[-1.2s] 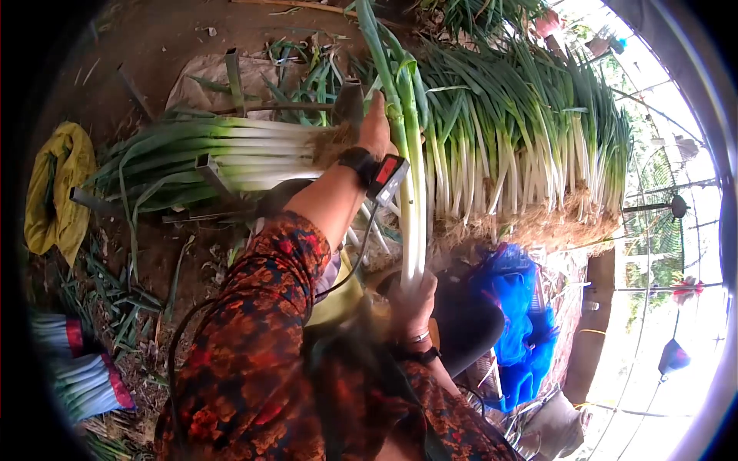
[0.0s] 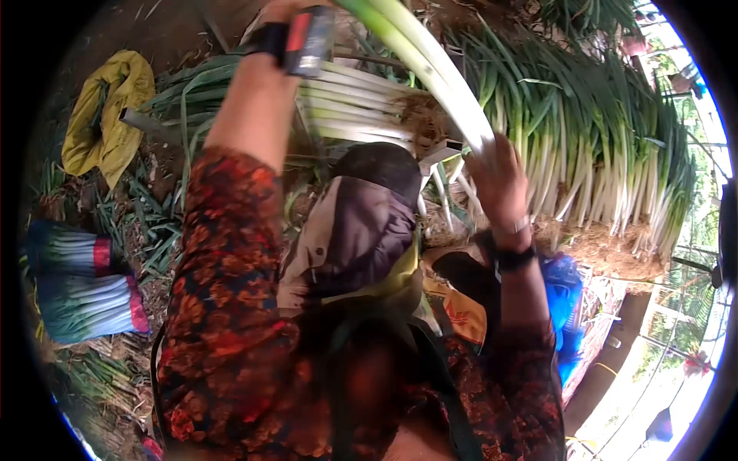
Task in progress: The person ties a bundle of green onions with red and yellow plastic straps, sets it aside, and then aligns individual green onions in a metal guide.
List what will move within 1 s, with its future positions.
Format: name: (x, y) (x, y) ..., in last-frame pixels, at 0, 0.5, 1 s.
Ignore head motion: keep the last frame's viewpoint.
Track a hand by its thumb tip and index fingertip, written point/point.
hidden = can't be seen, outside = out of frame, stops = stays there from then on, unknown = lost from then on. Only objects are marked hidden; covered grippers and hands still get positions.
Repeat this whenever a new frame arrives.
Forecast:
small bunch of green onions: (404, 37) (318, 124) (308, 123)
left hand: outside (262, 107)/(265, 103) (266, 119)/(271, 111)
right hand: (470, 160)/(479, 142) (404, 135)/(404, 131) (395, 149)/(401, 126)

